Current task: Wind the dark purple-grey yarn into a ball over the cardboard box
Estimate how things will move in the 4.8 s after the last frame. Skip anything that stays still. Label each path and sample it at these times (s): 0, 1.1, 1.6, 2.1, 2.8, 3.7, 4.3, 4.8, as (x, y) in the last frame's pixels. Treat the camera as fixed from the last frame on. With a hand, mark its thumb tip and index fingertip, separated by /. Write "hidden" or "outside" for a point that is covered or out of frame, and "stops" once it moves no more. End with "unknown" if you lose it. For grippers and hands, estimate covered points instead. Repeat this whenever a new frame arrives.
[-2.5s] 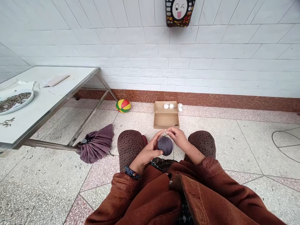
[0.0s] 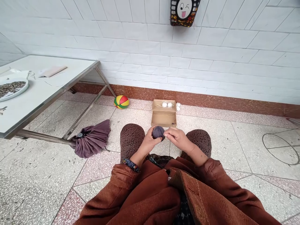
dark purple-grey yarn ball: (158, 133) (161, 139) (159, 136) (158, 135) (154, 132) (156, 133) (158, 134) (161, 137)
left hand: (162, 138)/(160, 127) (160, 144)/(162, 127) (156, 138)/(160, 124) (160, 139)/(157, 125) (154, 135)/(155, 123) (154, 137)/(157, 125) (160, 139)/(158, 127) (160, 141)/(162, 128)
right hand: (165, 135)/(163, 137) (166, 134)/(165, 137) (166, 135)/(164, 139) (165, 136)/(164, 138) (161, 143)/(161, 145) (163, 135)/(164, 140) (163, 138)/(161, 140) (164, 134)/(164, 137)

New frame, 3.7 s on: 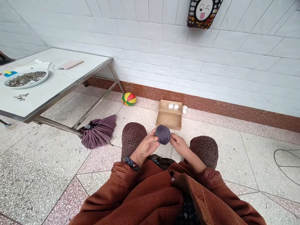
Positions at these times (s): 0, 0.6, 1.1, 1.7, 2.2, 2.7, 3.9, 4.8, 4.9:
dark purple-grey yarn ball: (163, 134) (163, 135) (167, 139) (163, 136) (160, 134) (164, 139) (166, 139) (169, 141) (169, 141)
left hand: (160, 138)/(164, 126) (166, 141)/(165, 128) (166, 143)/(169, 130) (165, 142)/(164, 127) (163, 138)/(162, 127) (167, 143)/(167, 130) (164, 141)/(168, 126) (170, 147)/(168, 129) (170, 147)/(168, 129)
right hand: (168, 137)/(169, 142) (169, 141)/(166, 142) (170, 136)/(169, 140) (168, 132)/(167, 135) (166, 140)/(167, 144) (168, 135)/(166, 137) (168, 139)/(166, 142) (172, 129)/(170, 132) (172, 129)/(171, 132)

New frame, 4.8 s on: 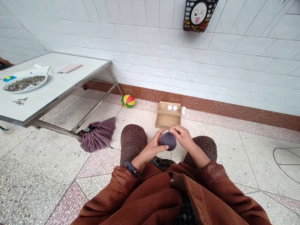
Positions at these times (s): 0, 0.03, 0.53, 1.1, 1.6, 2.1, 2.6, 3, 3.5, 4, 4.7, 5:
dark purple-grey yarn ball: (168, 141) (168, 141) (162, 134) (167, 142) (162, 134) (167, 142) (161, 132) (162, 133) (163, 137) (159, 133) (172, 147) (161, 134)
left hand: (169, 147)/(167, 130) (169, 147)/(167, 129) (163, 137)/(162, 129) (166, 148)/(168, 130) (164, 139)/(161, 128) (167, 148)/(169, 132) (160, 131)/(164, 127) (166, 138)/(163, 127) (161, 139)/(168, 127) (158, 135)/(161, 129) (170, 153)/(170, 130) (161, 137)/(161, 128)
right hand: (171, 129)/(169, 132) (171, 130)/(169, 133) (165, 144)/(165, 148) (169, 130)/(167, 132) (166, 144)/(166, 148) (169, 130)/(168, 132) (168, 137)/(167, 141) (167, 137)/(166, 140) (169, 135)/(168, 138) (167, 141)/(166, 143) (169, 130)/(168, 133) (170, 138)/(169, 141)

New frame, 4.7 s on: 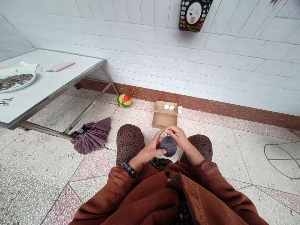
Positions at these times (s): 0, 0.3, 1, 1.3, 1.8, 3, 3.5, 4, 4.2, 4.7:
dark purple-grey yarn ball: (168, 146) (157, 134) (162, 142) (160, 138) (154, 131) (159, 128) (159, 119) (163, 106) (166, 108) (163, 97)
left hand: (167, 152)/(167, 130) (157, 137)/(158, 128) (164, 145)/(164, 135) (158, 140)/(163, 130) (154, 132)/(155, 127) (162, 133)/(160, 125) (161, 122)/(161, 114) (165, 110)/(165, 102) (166, 109)/(168, 99) (165, 98)/(163, 94)
right hand: (166, 130)/(165, 132) (166, 138)/(166, 141) (165, 134)/(164, 136) (166, 136)/(165, 139) (161, 143)/(160, 145) (164, 132)/(164, 133) (168, 124)/(167, 128) (167, 105)/(166, 108) (169, 99)/(168, 102) (165, 101)/(165, 103)

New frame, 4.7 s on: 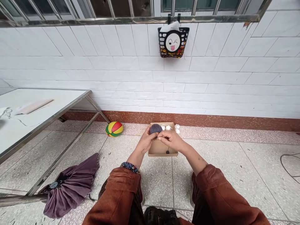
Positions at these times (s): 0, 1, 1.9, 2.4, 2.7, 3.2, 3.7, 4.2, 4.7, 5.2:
dark purple-grey yarn ball: (156, 131) (154, 131) (160, 133) (158, 134) (166, 139) (155, 131) (163, 137) (164, 133) (159, 124) (167, 132)
left hand: (158, 132)/(156, 126) (159, 132)/(153, 125) (160, 138)/(160, 126) (163, 138)/(160, 126) (165, 144)/(166, 128) (155, 132)/(156, 125) (166, 142)/(163, 128) (161, 134)/(167, 128) (159, 124)/(158, 121) (164, 132)/(168, 123)
right hand: (158, 137)/(159, 140) (160, 141)/(159, 144) (166, 131)/(165, 134) (166, 132)/(164, 136) (169, 127)/(169, 130) (164, 134)/(163, 137) (167, 129)/(167, 133) (169, 131)/(169, 135) (164, 135)/(163, 138) (172, 123)/(172, 127)

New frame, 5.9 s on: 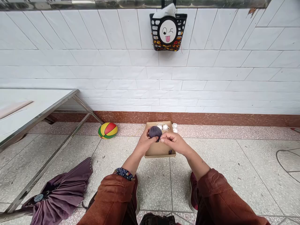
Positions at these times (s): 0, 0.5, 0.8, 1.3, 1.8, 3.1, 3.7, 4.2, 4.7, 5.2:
dark purple-grey yarn ball: (155, 133) (159, 136) (155, 132) (159, 138) (153, 136) (161, 143) (152, 132) (163, 144) (152, 133) (161, 143)
left hand: (158, 137)/(155, 128) (158, 139)/(159, 127) (158, 133)/(154, 126) (158, 143)/(161, 128) (156, 142)/(154, 129) (162, 146)/(164, 131) (153, 133)/(152, 125) (162, 150)/(164, 130) (153, 135)/(153, 126) (160, 148)/(163, 132)
right hand: (160, 138)/(161, 141) (165, 133)/(166, 137) (162, 140)/(162, 143) (166, 130)/(167, 134) (159, 139)/(158, 140) (165, 131)/(165, 134) (159, 142)/(160, 145) (165, 131)/(165, 134) (160, 140)/(160, 143) (164, 133)/(165, 136)

